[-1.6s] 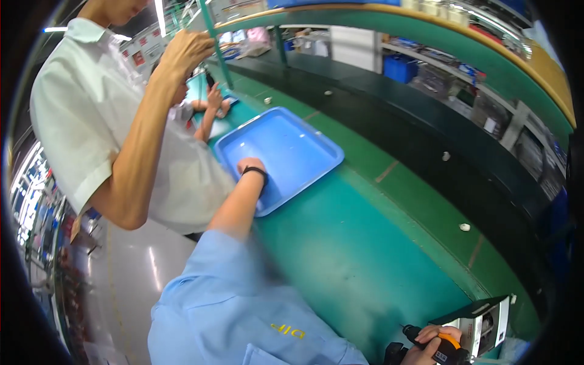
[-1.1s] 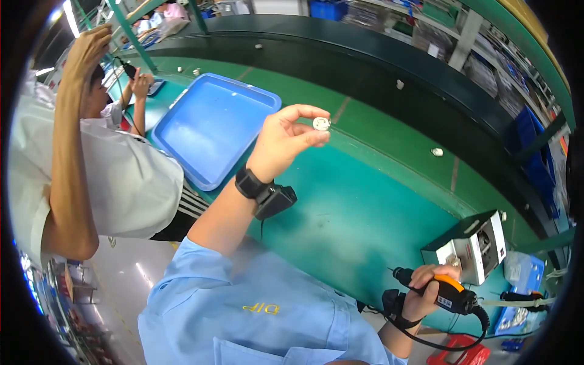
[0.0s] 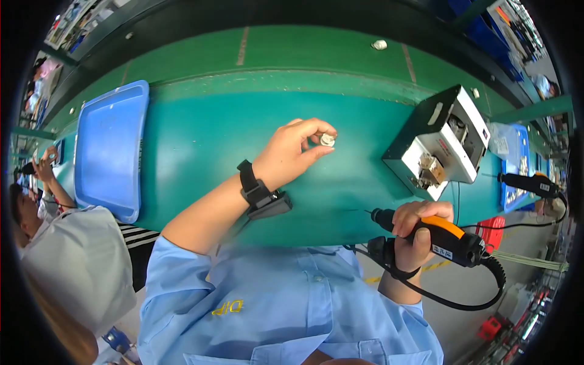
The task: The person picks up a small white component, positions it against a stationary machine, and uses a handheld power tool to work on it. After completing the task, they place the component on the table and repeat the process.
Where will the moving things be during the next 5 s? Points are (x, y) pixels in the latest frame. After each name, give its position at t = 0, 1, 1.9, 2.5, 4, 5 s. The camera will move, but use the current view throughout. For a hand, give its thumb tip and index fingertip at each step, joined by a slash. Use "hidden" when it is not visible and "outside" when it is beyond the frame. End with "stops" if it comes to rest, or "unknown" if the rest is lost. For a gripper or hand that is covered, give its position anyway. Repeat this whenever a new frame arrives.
black and orange electric screwdriver: (436, 235) (445, 231) (446, 231) (495, 234) (422, 199) (494, 210)
small white lock cylinder: (327, 140) (336, 166) (350, 177) (350, 186) (357, 187) (355, 186)
left hand: (328, 151)/(331, 135) (337, 173)/(341, 163) (343, 177)/(354, 171) (343, 192)/(353, 186) (353, 195)/(359, 184) (350, 191)/(357, 184)
right hand: (424, 231)/(425, 208) (439, 233)/(437, 212) (436, 233)/(437, 212) (521, 257)/(515, 221) (423, 208)/(412, 176) (520, 231)/(507, 191)

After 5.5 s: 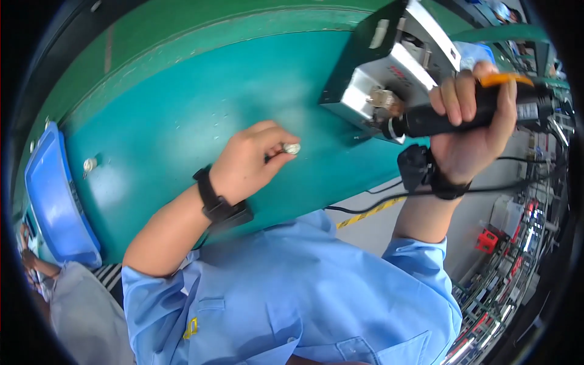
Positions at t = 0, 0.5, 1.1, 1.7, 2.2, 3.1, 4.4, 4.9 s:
black and orange electric screwdriver: (470, 109) (395, 154) (372, 144) (431, 193) (429, 191) (500, 197) (431, 174) (386, 164)
small white lock cylinder: (292, 148) (290, 148) (293, 150) (283, 142) (168, 19) outside stops
small white lock cylinder: hidden (57, 110) (57, 110) (57, 110) (57, 110) (291, 142) (288, 146) (286, 147)
left hand: (287, 155)/(292, 144) (294, 157)/(297, 143) (296, 157)/(298, 145) (283, 147)/(287, 137) (161, 22)/(150, 12) (288, 152)/(294, 138) (290, 155)/(296, 139) (294, 154)/(298, 137)
right hand: (514, 82)/(479, 64) (400, 159)/(377, 96) (333, 145)/(345, 101) (486, 245)/(470, 169) (459, 203)/(438, 155) (538, 239)/(531, 179) (490, 216)/(447, 141) (409, 184)/(380, 105)

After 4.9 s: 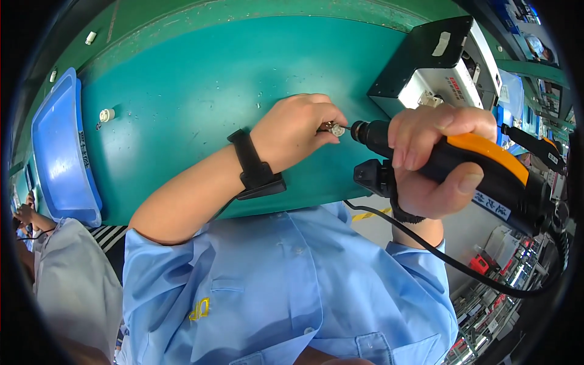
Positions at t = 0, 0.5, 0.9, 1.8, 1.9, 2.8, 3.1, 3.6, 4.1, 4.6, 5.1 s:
black and orange electric screwdriver: (458, 166) (463, 152) (521, 199) (493, 165) (482, 175) (467, 171) (490, 201) (486, 193) (519, 221) (522, 183) (488, 171)
small white lock cylinder: (337, 130) (340, 129) (340, 126) (344, 130) (340, 129) (333, 128) outside outside outside hidden hidden
small white lock cylinder: (107, 115) (107, 115) (107, 115) (107, 115) (107, 115) (107, 115) (107, 115) (179, 108) (307, 115) (329, 122) (336, 124)
left hand: (333, 139)/(341, 123) (337, 139)/(342, 127) (330, 139)/(338, 122) (334, 140)/(340, 126) (337, 140)/(342, 125) (338, 128)/(342, 116) outside (121, 110)/(105, 101) (299, 119)/(308, 106) (323, 134)/(338, 116) (331, 134)/(339, 120)
right hand: (483, 186)/(453, 112) (460, 148)/(424, 94) (549, 244)/(550, 184) (542, 172)/(514, 125) (532, 198)/(496, 133) (493, 208)/(471, 121) (523, 256)/(531, 190) (514, 215)/(506, 168) (538, 257)/(546, 203) (543, 192)/(528, 147) (537, 185)/(508, 130)

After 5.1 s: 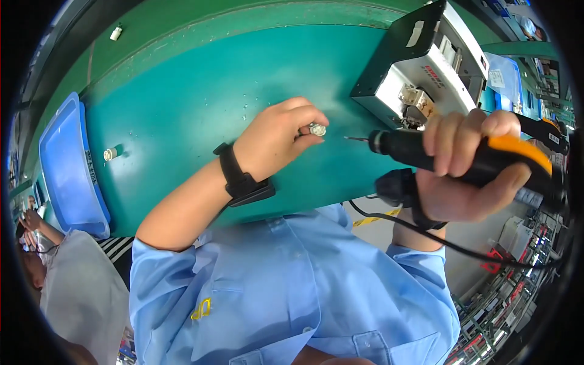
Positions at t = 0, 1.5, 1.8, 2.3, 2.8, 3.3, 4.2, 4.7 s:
black and orange electric screwdriver: (470, 161) (432, 151) (509, 192) (494, 195) (493, 187) (514, 189) (511, 162) (458, 163)
small white lock cylinder: (318, 130) (320, 132) (313, 135) (325, 152) (314, 139) (306, 129) (308, 132) (315, 131)
left hand: (316, 140)/(322, 125) (319, 140)/(323, 129) (318, 143)/(321, 126) (327, 149)/(330, 141) (317, 142)/(329, 141) (311, 140)/(312, 125) (307, 141)/(315, 126) (316, 142)/(322, 125)
right hand: (531, 169)/(489, 112) (467, 184)/(423, 100) (547, 253)/(551, 181) (533, 236)/(528, 173) (527, 216)/(516, 162) (546, 225)/(540, 165) (544, 192)/(514, 128) (517, 204)/(474, 121)

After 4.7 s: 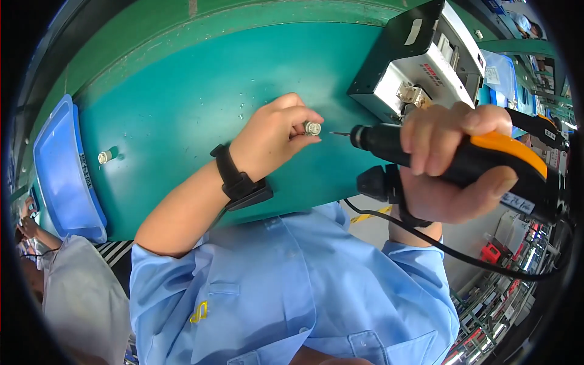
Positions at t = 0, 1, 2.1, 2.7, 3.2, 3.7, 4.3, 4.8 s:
black and orange electric screwdriver: (459, 162) (408, 140) (449, 180) (451, 177) (455, 178) (456, 175) (466, 169) (497, 208)
small white lock cylinder: (313, 129) (317, 128) (315, 135) (317, 129) (310, 124) (317, 132) (325, 118) (325, 118)
small white lock cylinder: (104, 157) (104, 157) (104, 157) (104, 157) (104, 157) (104, 157) (196, 165) (286, 173)
left hand: (314, 140)/(320, 123) (314, 138)/(320, 125) (311, 143)/(331, 127) (308, 136)/(326, 123) (309, 133)/(323, 113) (314, 143)/(323, 124) (116, 124)/(96, 112) (286, 175)/(293, 159)
right hand: (516, 201)/(475, 121) (403, 141)/(376, 90) (487, 218)/(466, 144) (483, 232)/(470, 146) (485, 271)/(512, 137) (494, 265)/(504, 116) (500, 236)/(493, 123) (491, 277)/(525, 165)

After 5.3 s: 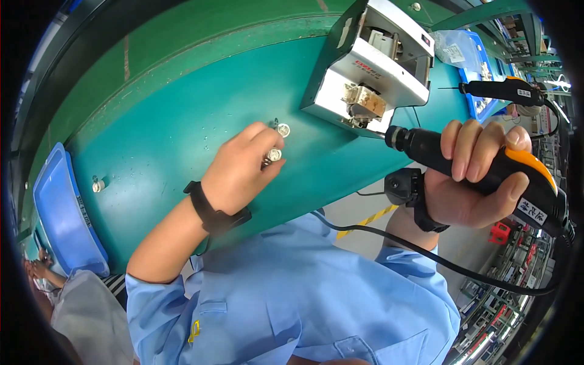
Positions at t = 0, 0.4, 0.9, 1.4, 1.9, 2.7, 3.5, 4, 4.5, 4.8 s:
black and orange electric screwdriver: (479, 169) (460, 140) (441, 108) (423, 173) (356, 174) (260, 171) (474, 172) (462, 124) (356, 148) (298, 147)
small white lock cylinder: (274, 155) (252, 157) (251, 154) (247, 154) (250, 156) (248, 156) (256, 153) (257, 154) (257, 154) (252, 156)
left hand: (276, 163)/(278, 148) (257, 167)/(260, 152) (259, 164)/(259, 146) (265, 162)/(263, 141) (267, 161)/(268, 147) (267, 162)/(268, 150) (266, 165)/(265, 147) (266, 164)/(264, 147) (272, 163)/(270, 146) (271, 163)/(269, 150)
right hand: (522, 203)/(516, 133) (491, 142)/(468, 96) (483, 81)/(443, 56) (487, 259)/(459, 129) (447, 256)/(396, 133) (245, 190)/(264, 129) (526, 218)/(513, 144) (495, 117)/(453, 75) (446, 176)/(368, 96) (307, 148)/(292, 91)

